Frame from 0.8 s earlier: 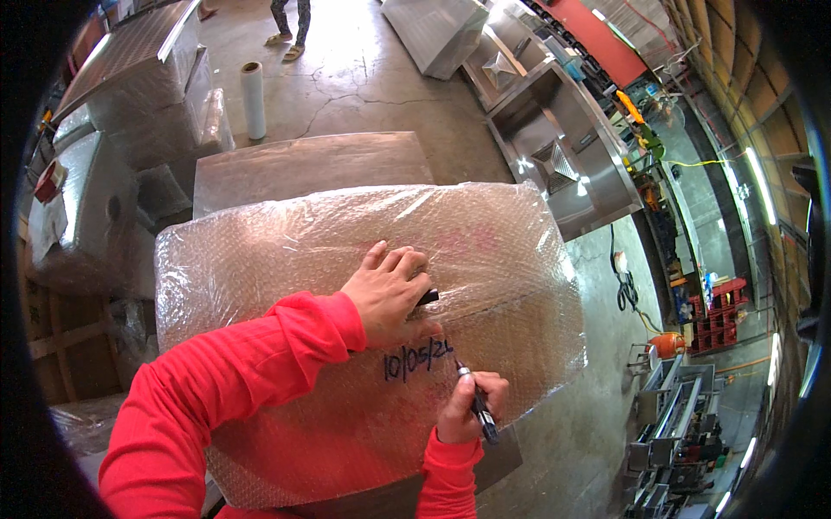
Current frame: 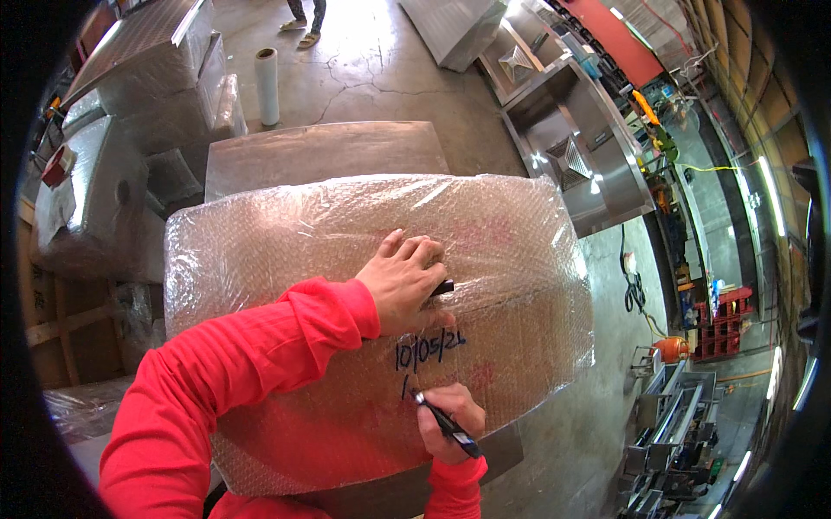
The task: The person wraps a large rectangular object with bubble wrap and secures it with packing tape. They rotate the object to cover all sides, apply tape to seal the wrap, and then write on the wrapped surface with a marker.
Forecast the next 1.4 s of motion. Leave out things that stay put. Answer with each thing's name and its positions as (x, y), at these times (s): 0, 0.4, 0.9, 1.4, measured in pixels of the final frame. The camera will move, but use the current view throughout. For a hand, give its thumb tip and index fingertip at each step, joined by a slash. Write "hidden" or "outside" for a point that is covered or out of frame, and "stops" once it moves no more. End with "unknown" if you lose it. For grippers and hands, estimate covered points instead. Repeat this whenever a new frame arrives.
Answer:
black marker pen: (447, 424) (456, 420) (466, 420) (474, 420)
right hand: (426, 407)/(430, 399) (432, 403)/(441, 394) (446, 400)/(453, 396) (451, 398)/(456, 394)

